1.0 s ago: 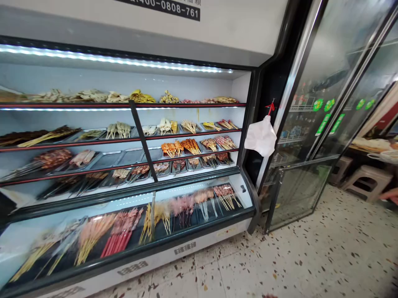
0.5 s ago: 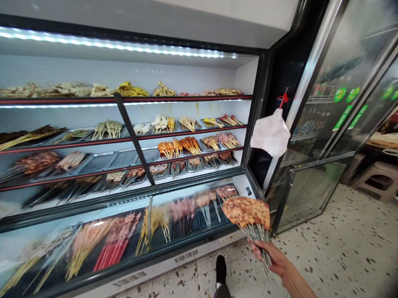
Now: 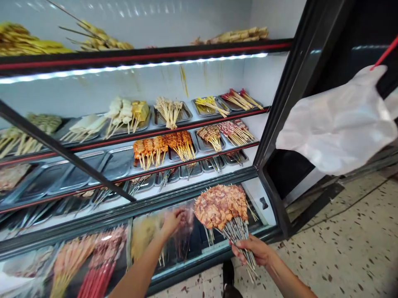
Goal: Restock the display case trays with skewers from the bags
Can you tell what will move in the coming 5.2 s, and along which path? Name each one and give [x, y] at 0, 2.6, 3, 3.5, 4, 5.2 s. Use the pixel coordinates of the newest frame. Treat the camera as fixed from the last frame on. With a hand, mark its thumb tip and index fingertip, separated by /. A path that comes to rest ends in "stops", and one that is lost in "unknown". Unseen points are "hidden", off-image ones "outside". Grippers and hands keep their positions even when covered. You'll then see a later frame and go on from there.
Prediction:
bunch of orange marinated meat skewers on metal sticks: [226, 218] [196, 171] stops
left hand: [182, 214]/[186, 211] [194, 166]/[192, 171] [195, 177]/[194, 182] [194, 178]/[192, 180] [194, 182]/[193, 186] [197, 182]/[197, 181]
right hand: [238, 245]/[231, 247] [196, 169]/[199, 172] [197, 178]/[198, 181] [196, 174]/[198, 179] [197, 177]/[199, 181] [200, 184]/[201, 186]

